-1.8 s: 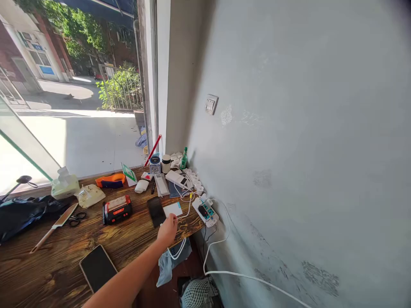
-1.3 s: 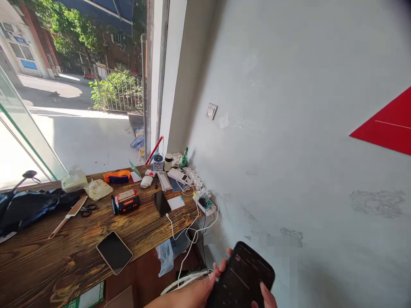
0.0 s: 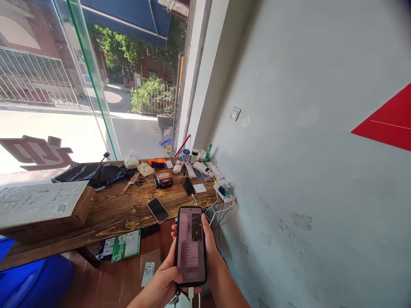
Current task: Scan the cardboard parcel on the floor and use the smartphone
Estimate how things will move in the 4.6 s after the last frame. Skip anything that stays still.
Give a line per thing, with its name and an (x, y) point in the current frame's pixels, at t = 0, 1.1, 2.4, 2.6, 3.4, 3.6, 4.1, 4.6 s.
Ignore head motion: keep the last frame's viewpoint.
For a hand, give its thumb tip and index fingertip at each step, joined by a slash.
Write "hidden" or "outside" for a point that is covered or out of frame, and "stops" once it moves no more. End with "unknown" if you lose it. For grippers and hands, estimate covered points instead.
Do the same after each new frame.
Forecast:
black smartphone: (191, 245) (192, 238) (183, 243) stops
white charging cable: (200, 298) (206, 275) (200, 284) (200, 283) (200, 286) (200, 286) (201, 289) (202, 290)
left hand: (181, 278)/(177, 235) (188, 261)/(175, 233) (176, 265)/(166, 237) (176, 266)/(167, 234) (168, 246)/(171, 231) (167, 245)/(174, 231) stops
right hand: (201, 213)/(178, 224) (194, 237)/(192, 226) (191, 241)/(183, 228) (194, 241)/(193, 218) (204, 266)/(190, 242) (203, 278)/(188, 258) (204, 261)/(190, 235) (206, 256)/(195, 227)

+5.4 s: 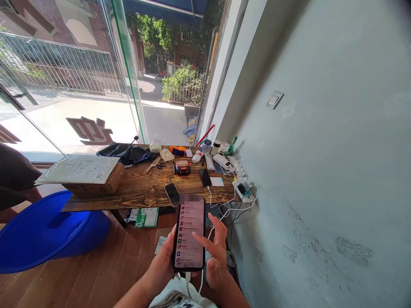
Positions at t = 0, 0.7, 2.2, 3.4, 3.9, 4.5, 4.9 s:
black smartphone: (190, 234) (189, 232) (196, 244) (172, 255) (171, 252) stops
white charging cable: (201, 285) (201, 284) (215, 216) (200, 265) (197, 263) (194, 258) (197, 255)
left hand: (172, 231)/(182, 220) (171, 230)/(180, 220) (191, 253)/(192, 239) (163, 261)/(163, 256) (163, 241)/(165, 239) unknown
right hand: (210, 260)/(193, 233) (202, 261)/(200, 223) unknown

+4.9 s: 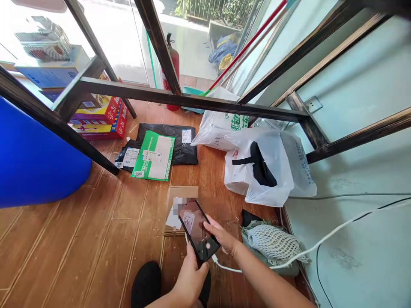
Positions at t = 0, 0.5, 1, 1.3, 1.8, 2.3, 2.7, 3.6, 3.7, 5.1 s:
black smartphone: (198, 231) (196, 234) (192, 233) (192, 233) (218, 223) outside hidden hidden hidden hidden
white charging cable: (279, 266) (272, 257) (272, 257) (272, 257) (332, 306) hidden hidden hidden hidden hidden
left hand: (206, 263)/(200, 240) (203, 262)/(198, 249) (201, 264)/(197, 253) (202, 264)/(199, 252) (220, 267)/(216, 229) unknown
right hand: (203, 224)/(195, 215) (206, 249)/(190, 219) (204, 253)/(189, 221) (205, 251)/(189, 220) (241, 251)/(217, 206) unknown

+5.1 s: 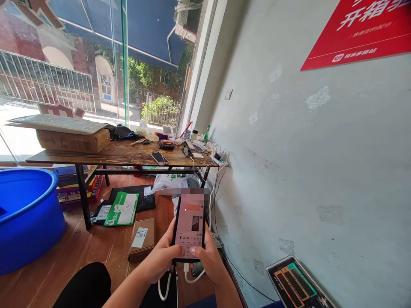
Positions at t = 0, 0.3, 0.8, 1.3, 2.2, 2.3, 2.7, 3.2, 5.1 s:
black smartphone: (189, 227) (190, 227) (190, 229) (190, 230) (188, 231) (189, 231) (187, 231) (187, 231) (177, 224)
white charging cable: (196, 279) (196, 280) (195, 283) (196, 285) (195, 286) (194, 286) (193, 285) (193, 285) (149, 239)
left hand: (182, 251)/(180, 212) (183, 249)/(180, 212) (178, 247)/(182, 213) (180, 265)/(184, 214) (179, 266)/(183, 213) (178, 264)/(181, 213) (181, 244)/(176, 215) (175, 252)/(176, 214) (166, 235)/(171, 228)

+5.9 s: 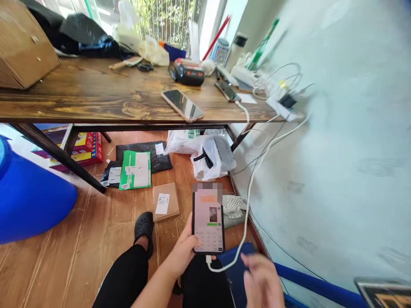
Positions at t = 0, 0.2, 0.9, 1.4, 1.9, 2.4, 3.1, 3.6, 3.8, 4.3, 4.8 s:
black smartphone: (208, 221) (229, 238) outside outside outside outside outside outside outside outside outside
white charging cable: (240, 248) outside outside outside outside outside outside outside outside hidden outside
left hand: (202, 244)/(197, 207) (222, 274)/(217, 217) outside/(272, 284) outside/(281, 302) outside/(283, 303) outside/(285, 307) outside/(269, 292) outside outside unknown
right hand: (246, 263)/(250, 243) (255, 270)/(239, 229) outside outside outside outside outside outside outside/(361, 307) unknown

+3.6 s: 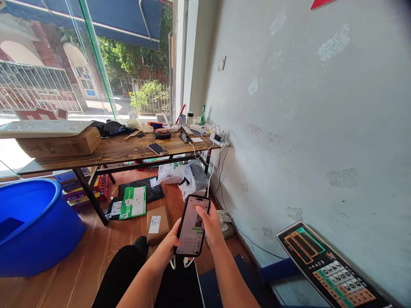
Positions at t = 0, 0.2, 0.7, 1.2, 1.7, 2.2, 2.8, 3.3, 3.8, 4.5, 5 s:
white charging cable: (190, 263) (190, 263) (198, 265) (203, 260) (201, 265) (202, 263) (200, 267) (200, 271) (199, 272) stops
left hand: (180, 247)/(190, 213) (183, 248)/(192, 216) (179, 241)/(185, 212) (178, 241)/(184, 214) (178, 241)/(183, 213) (176, 242)/(182, 214) (176, 243)/(182, 214) (179, 243)/(185, 213) (178, 244)/(182, 215) (179, 249)/(187, 216) (178, 249)/(182, 219)
right hand: (198, 206)/(198, 201) (199, 202)/(202, 198) (213, 227)/(205, 204) (214, 253)/(195, 235) (210, 245)/(202, 217) (209, 249)/(199, 221) (209, 248)/(204, 220) (206, 253)/(203, 224) (203, 254)/(201, 222) (213, 229)/(207, 198) (209, 233)/(196, 209)

